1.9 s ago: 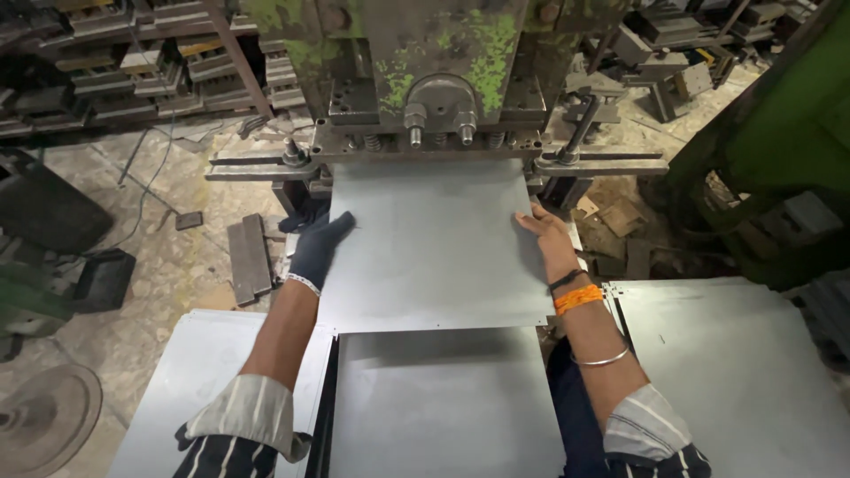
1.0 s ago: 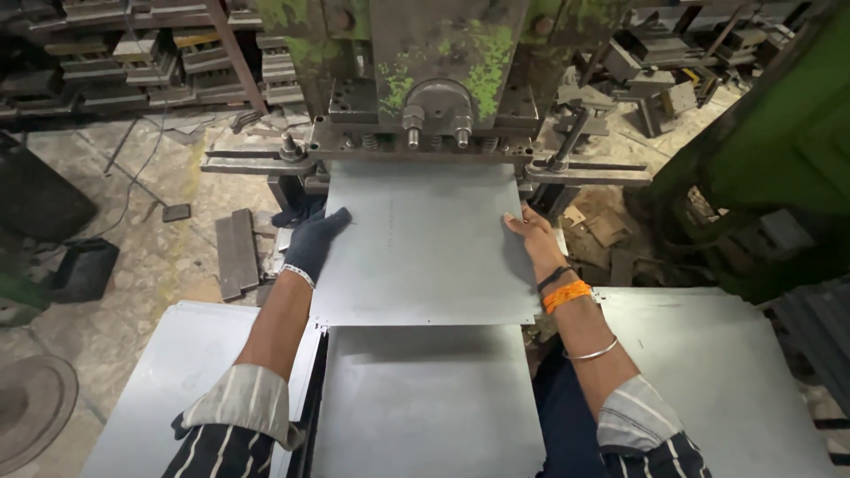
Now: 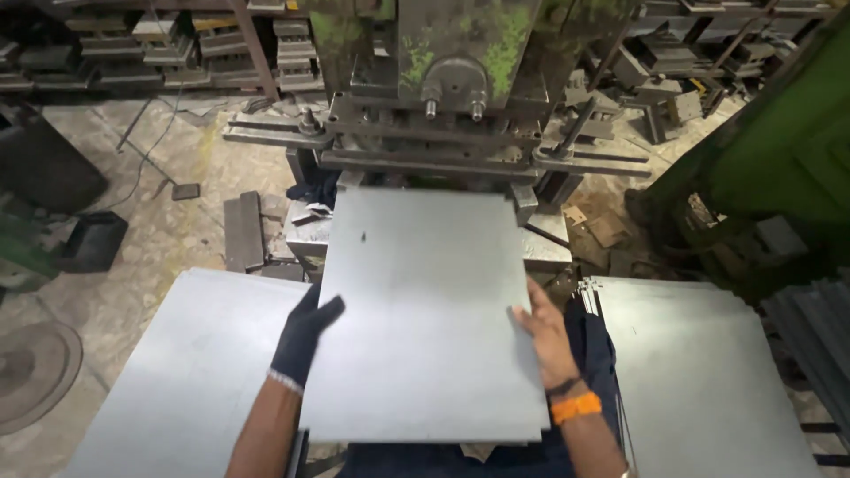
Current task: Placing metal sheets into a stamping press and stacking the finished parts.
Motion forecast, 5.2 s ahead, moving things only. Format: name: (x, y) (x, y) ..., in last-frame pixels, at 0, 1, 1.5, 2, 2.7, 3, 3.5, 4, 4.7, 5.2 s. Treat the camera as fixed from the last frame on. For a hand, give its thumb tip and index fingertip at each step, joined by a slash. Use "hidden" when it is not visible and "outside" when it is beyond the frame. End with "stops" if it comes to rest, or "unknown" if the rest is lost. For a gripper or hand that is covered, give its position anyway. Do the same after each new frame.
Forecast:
grey metal sheet: (425, 305) (424, 359) stops
grey metal sheet: (199, 372) (199, 372) (199, 394) (166, 366) (398, 270) (421, 228) (426, 207) (424, 208) (421, 213) (421, 221)
left hand: (345, 301)/(327, 275) (267, 307)/(257, 291) (174, 336)/(128, 350) (64, 316)/(54, 353) (319, 293)/(318, 276) (355, 227)/(329, 219) (353, 187)/(338, 181) (355, 187)/(341, 179) (349, 188)/(338, 183) (356, 195)/(343, 189)
right hand: (515, 308)/(521, 275) (292, 323)/(288, 310) (277, 364)/(273, 351) (272, 358)/(274, 334) (492, 287)/(487, 264) (506, 236)/(511, 219) (508, 200)/(508, 188) (503, 194)/(505, 183) (497, 194)/(499, 189) (495, 203)/(499, 190)

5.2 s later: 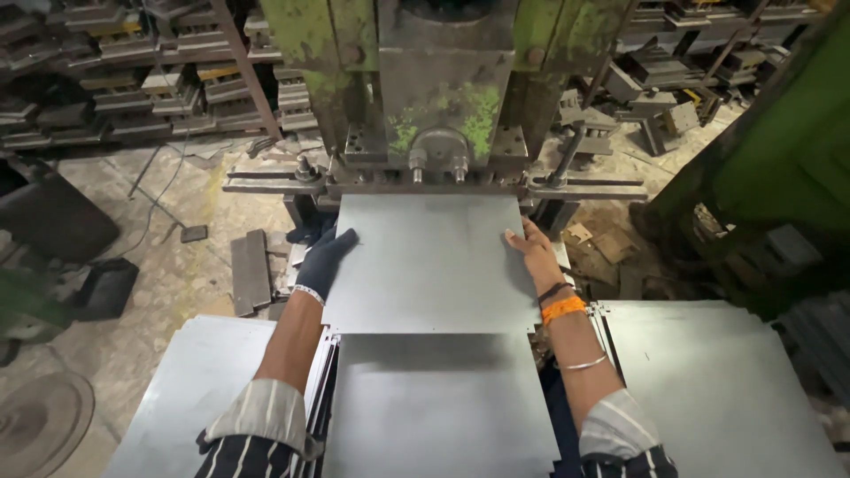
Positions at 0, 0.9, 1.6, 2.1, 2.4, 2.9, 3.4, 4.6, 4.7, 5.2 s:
grey metal sheet: (429, 255) (432, 367) (434, 357) stops
grey metal sheet: (206, 396) (206, 396) (206, 396) (206, 396) (210, 445) (203, 401) (411, 328) (432, 252) stops
left hand: (363, 233)/(350, 225) (366, 358)/(336, 334) (327, 349)/(318, 336) (187, 388)/(135, 395) (141, 397)/(114, 429) (66, 365)/(66, 387) (306, 343)/(303, 326) (365, 228)/(354, 225) (364, 225)/(353, 221) (360, 220)/(352, 220)
right hand: (504, 233)/(507, 219) (504, 354)/(528, 329) (455, 360)/(466, 321) (292, 408)/(289, 384) (290, 408)/(293, 392) (283, 376)/(303, 340) (490, 326)/(492, 295) (503, 227)/(508, 214) stops

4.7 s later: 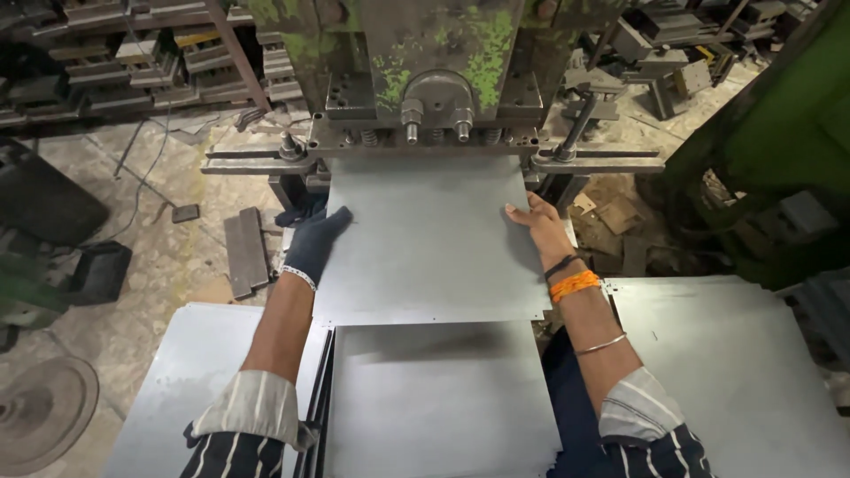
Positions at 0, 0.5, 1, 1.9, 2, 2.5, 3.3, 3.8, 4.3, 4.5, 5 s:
grey metal sheet: (429, 235) (430, 234) (428, 242) (431, 345) (440, 342) stops
grey metal sheet: (206, 385) (206, 385) (206, 385) (206, 385) (206, 385) (186, 446) (246, 364) (420, 288) (429, 249) (421, 240) (425, 236)
left hand: (356, 207)/(345, 202) (353, 202)/(344, 201) (357, 214)/(343, 208) (358, 316)/(333, 293) (327, 312)/(320, 300) (160, 388)/(117, 413) (145, 340)/(157, 340) (344, 293)/(325, 255) (356, 226)/(344, 219) (346, 217)/(337, 209) (360, 199)/(347, 198)
right hand: (505, 206)/(509, 192) (504, 206)/(509, 194) (497, 218)/(502, 197) (414, 330)/(407, 305) (347, 340)/(344, 316) (273, 391)/(300, 358) (331, 357)/(331, 333) (513, 278)/(514, 258) (514, 224)/(514, 211) (507, 213)/(507, 202) (511, 202)/(511, 193)

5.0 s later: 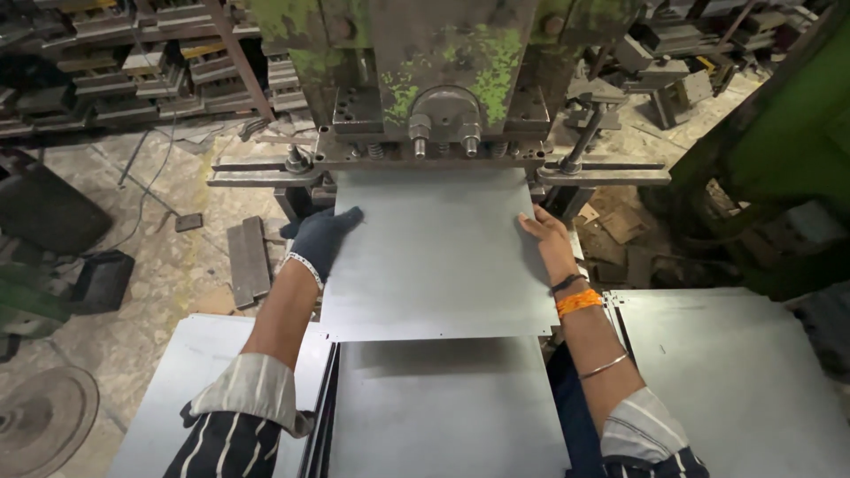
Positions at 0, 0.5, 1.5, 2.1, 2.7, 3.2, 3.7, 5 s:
grey metal sheet: (436, 250) (434, 250) (444, 375) (438, 371) (442, 388) stops
grey metal sheet: (199, 392) (199, 392) (199, 392) (199, 392) (199, 392) (204, 446) (232, 400) (440, 250)
left hand: (370, 214)/(357, 213) (360, 214)/(348, 212) (362, 358)/(339, 328) (370, 314)/(342, 296) (224, 355)/(185, 343) (154, 381)/(126, 410) (117, 366)/(132, 370) (376, 223)/(351, 217)
right hand: (521, 215)/(520, 205) (514, 215)/(514, 206) (531, 345)/(534, 315) (504, 331)/(533, 313) (282, 393)/(305, 369) (288, 414)/(315, 396) (315, 391)/(325, 352) (510, 213)/(520, 203)

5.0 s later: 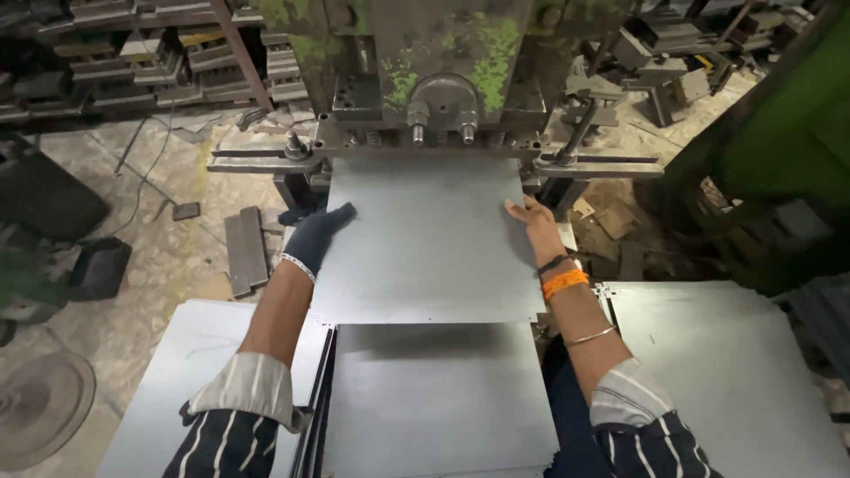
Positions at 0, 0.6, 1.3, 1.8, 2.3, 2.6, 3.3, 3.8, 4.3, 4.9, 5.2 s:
grey metal sheet: (429, 236) (433, 239) (429, 234) (425, 234) (426, 268) (424, 343) (429, 352) (429, 395) stops
grey metal sheet: (206, 378) (206, 378) (206, 378) (206, 378) (206, 378) (206, 378) (206, 378) (206, 378) (190, 437) (306, 355) (406, 306)
left hand: (366, 208)/(343, 203) (360, 208)/(351, 204) (369, 202)/(349, 203) (362, 195)/(342, 196) (351, 263)/(332, 244) (340, 350)/(316, 318) (351, 311)/(326, 291) (212, 355)/(176, 354) (135, 369)/(114, 399) (178, 337)/(186, 317) (329, 325)/(312, 289)
right hand: (499, 201)/(510, 192) (508, 203)/(513, 195) (504, 202)/(511, 198) (506, 202)/(510, 200) (507, 261)/(511, 232) (506, 328)/(513, 298) (487, 333)/(506, 305) (275, 373)/(303, 347) (276, 393)/(305, 373) (412, 330)/(421, 316) (500, 277)/(499, 263)

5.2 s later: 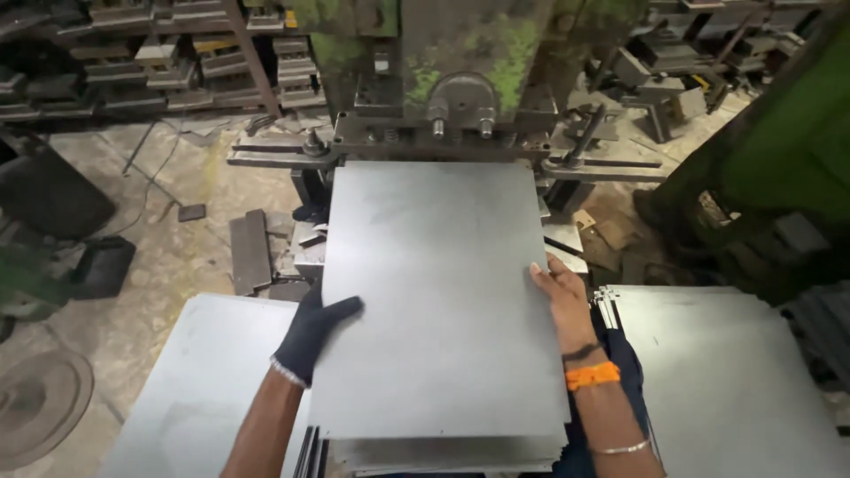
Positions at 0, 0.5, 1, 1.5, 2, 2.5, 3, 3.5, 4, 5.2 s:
grey metal sheet: (438, 292) (443, 244) (448, 241) (448, 242) (444, 243) (446, 246) (448, 362) (453, 351) stops
left hand: (362, 308)/(343, 274) (376, 221)/(363, 209) (380, 210)/(367, 200) (385, 207)/(373, 203) (385, 206)/(373, 201) (397, 205)/(376, 198) (366, 372)/(349, 324) (398, 314)/(359, 298) (361, 324)/(346, 306) (97, 350)/(97, 386)
right hand: (533, 266)/(530, 253) (531, 219)/(532, 207) (527, 205)/(528, 196) (524, 205)/(525, 199) (522, 205)/(522, 200) (523, 208)/(524, 201) (534, 355)/(538, 314) (521, 321)/(543, 302) (440, 332)/(451, 293) (299, 401)/(317, 381)

